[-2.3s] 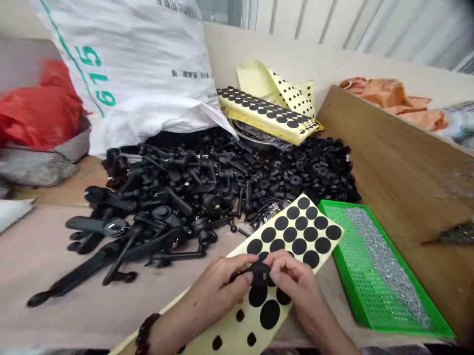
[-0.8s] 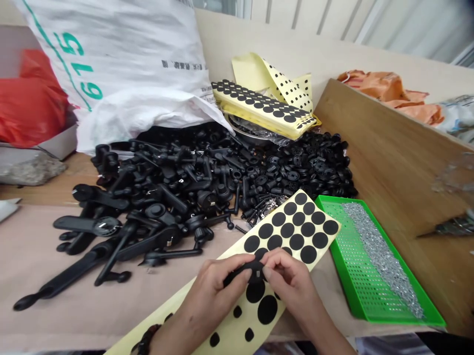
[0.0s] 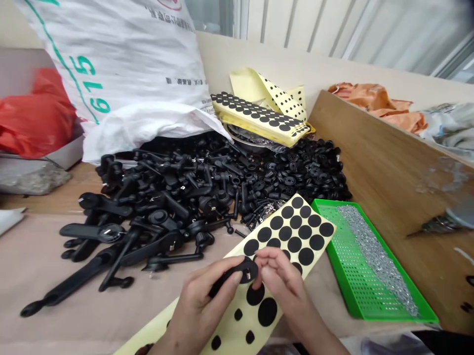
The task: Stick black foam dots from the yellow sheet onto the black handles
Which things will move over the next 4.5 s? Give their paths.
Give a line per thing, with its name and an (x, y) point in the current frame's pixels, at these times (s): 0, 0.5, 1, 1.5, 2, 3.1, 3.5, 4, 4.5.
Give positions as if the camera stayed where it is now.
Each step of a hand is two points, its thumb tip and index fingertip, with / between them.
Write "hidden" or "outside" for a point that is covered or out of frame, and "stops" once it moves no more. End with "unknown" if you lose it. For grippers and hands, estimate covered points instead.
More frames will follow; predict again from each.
yellow sheet of black foam dots: (243, 278) (243, 278) (243, 278) (227, 298) (253, 240) stops
black plastic handle: (201, 235) (201, 235) (201, 235) (201, 235) (201, 235) (246, 238) (234, 249) (246, 249) (246, 252)
black foam dot: (255, 295) (255, 295) (255, 295) (252, 301) (257, 300) (250, 237) (248, 250) (257, 246) (257, 249)
right hand: (264, 263)/(255, 258) (227, 334)/(215, 310) (262, 295)/(253, 301) (262, 295)/(257, 310) (262, 293)/(267, 305) (263, 230)/(262, 238) (260, 243)/(261, 251) (268, 240)/(273, 248) (267, 242)/(272, 249)

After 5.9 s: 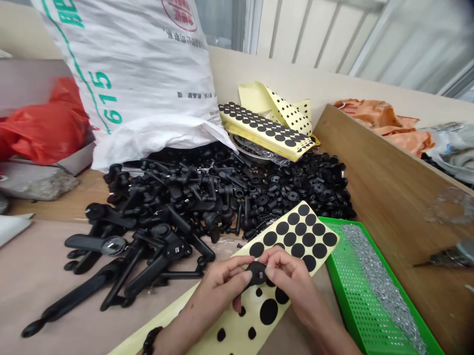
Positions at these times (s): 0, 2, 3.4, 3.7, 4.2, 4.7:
yellow sheet of black foam dots: (249, 282) (224, 301) (228, 282) stops
black plastic handle: (159, 268) (159, 268) (159, 268) (164, 252) (243, 294) (242, 295)
black foam dot: (269, 312) (269, 312) (255, 327) (260, 307) (257, 291) (257, 290)
left hand: (253, 272)/(257, 264) outside/(208, 346) (180, 290)/(186, 265) (172, 252)/(175, 235) (244, 299)/(254, 273) (236, 295)/(256, 277)
right hand: (266, 271)/(272, 277) (272, 302)/(264, 299) (269, 316)/(272, 331) (271, 303)/(278, 315) (269, 290)/(276, 298) (266, 288)/(273, 296)

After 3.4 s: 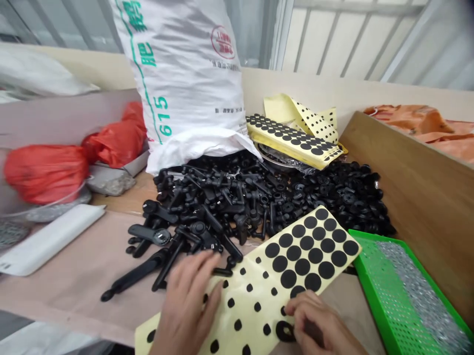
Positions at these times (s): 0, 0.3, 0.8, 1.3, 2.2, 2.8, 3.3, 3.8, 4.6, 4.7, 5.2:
yellow sheet of black foam dots: (256, 289) (256, 289) (256, 289) (256, 289) (256, 289) (256, 289) (256, 289) (272, 293) (251, 295) stops
black plastic handle: (196, 247) (202, 246) (278, 295) (277, 296) (274, 296) (266, 292) (254, 324) hidden hidden hidden hidden
black foam dot: (286, 331) (292, 312) (298, 292) (293, 293) (288, 293) (280, 289) (270, 319) hidden hidden hidden hidden
left hand: (216, 282)/(222, 260) (208, 247)/(210, 232) (275, 302)/(283, 278) (267, 295)/(285, 282) (278, 292)/(286, 282) (272, 290)/(275, 284) (263, 327)/(270, 309) outside (304, 338)/(297, 302) (303, 337)/(297, 301) (303, 333)/(298, 300)
right hand: (298, 325)/(303, 341) (301, 311)/(309, 325) (302, 295)/(308, 305) (298, 294)/(305, 303) (291, 294)/(301, 303) (298, 281)/(288, 282) (267, 324)/(249, 303) (310, 298)/(306, 293) (308, 295)/(301, 297) (308, 296)/(302, 299) (308, 296)/(304, 306)

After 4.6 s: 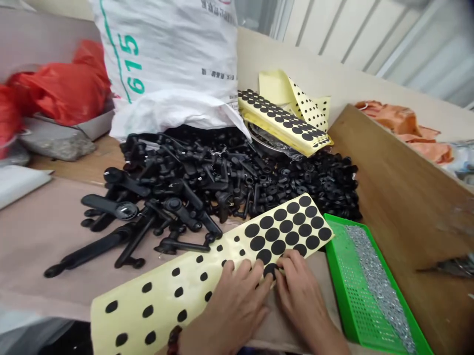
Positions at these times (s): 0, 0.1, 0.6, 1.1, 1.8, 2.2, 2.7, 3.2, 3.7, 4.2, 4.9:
black plastic handle: (182, 246) (182, 246) (182, 246) (182, 246) (181, 248) (227, 252) (234, 269) (247, 268) (246, 273) (246, 273) (241, 270)
black foam dot: (271, 271) (271, 271) (269, 271) (270, 274) (271, 278) (267, 283) (268, 279) (261, 273) (257, 273) (256, 272) (252, 270)
left hand: (272, 306)/(270, 276) (272, 305)/(270, 275) (272, 302)/(271, 274) (266, 302)/(267, 279) (180, 250)/(196, 247) (217, 252)/(211, 227) (223, 273)/(238, 266) (246, 273)/(257, 258) (241, 271)/(254, 257) (248, 273)/(261, 262) (249, 268)/(253, 265)
right hand: (280, 270)/(274, 272) (281, 271)/(274, 274) (281, 271)/(276, 279) (284, 277)/(279, 284) (283, 285)/(285, 292) (282, 283)/(283, 288) (281, 280)/(283, 285) (272, 275)/(275, 280) (270, 276)/(274, 281) (268, 275)/(272, 279) (264, 271)/(264, 277)

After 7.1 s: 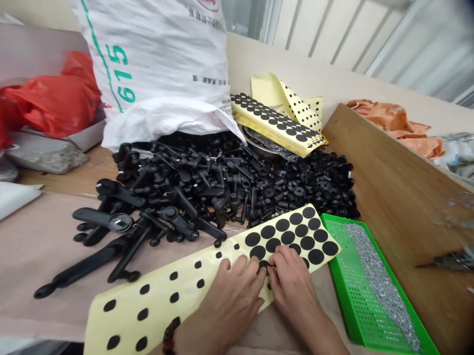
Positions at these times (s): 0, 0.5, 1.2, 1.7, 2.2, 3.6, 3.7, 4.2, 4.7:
yellow sheet of black foam dots: (220, 279) (219, 278) (230, 272) stops
black plastic handle: (210, 230) (210, 230) (212, 230) (204, 241) (222, 262) (246, 285) (245, 282) (248, 287) (247, 287)
black foam dot: (264, 267) (263, 267) (264, 279) (272, 273) (279, 274) (268, 274) (272, 275) (267, 274) (267, 275)
left hand: (264, 296)/(263, 275) (263, 294)/(263, 276) (216, 247)/(227, 236) (197, 255)/(207, 238) (230, 262)/(240, 245) (251, 265)/(259, 264) (248, 265)/(257, 260) (258, 263)/(269, 268) (260, 262)/(269, 274)
right hand: (276, 266)/(269, 273) (275, 264)/(270, 274) (276, 277)/(282, 287) (283, 273)/(288, 281) (291, 272)/(295, 282) (281, 273)/(286, 283) (282, 271)/(287, 282) (277, 271)/(283, 281) (277, 272)/(283, 281)

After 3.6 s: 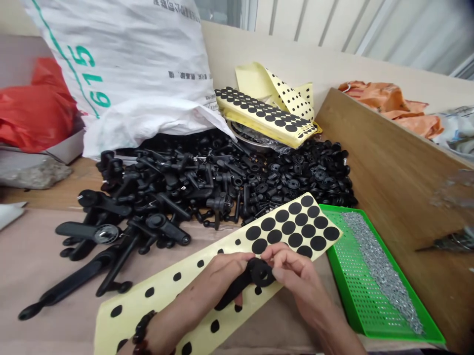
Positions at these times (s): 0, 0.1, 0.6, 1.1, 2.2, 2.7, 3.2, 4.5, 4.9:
yellow sheet of black foam dots: (226, 273) (226, 273) (226, 273) (226, 273) (226, 273) (226, 273) (226, 273) (254, 275) (228, 292)
black plastic handle: (241, 285) (240, 283) (242, 287) (241, 288) (240, 288) (212, 318) (209, 317) hidden hidden
black foam dot: (261, 273) (265, 274) (260, 273) (260, 274) (256, 276) (228, 286) (220, 291) hidden hidden
left hand: (243, 265)/(254, 262) (240, 265)/(252, 258) (250, 263)/(263, 266) (251, 263)/(263, 272) (255, 271)/(258, 269) (234, 286)/(237, 279) (225, 293)/(231, 278) unknown
right hand: (274, 272)/(280, 281) (274, 269)/(281, 280) (270, 269)/(278, 279) (270, 270)/(277, 278) (268, 270)/(270, 277) (243, 298)/(229, 273) (240, 292)/(237, 300) (256, 268)/(256, 254) (260, 266)/(252, 258)

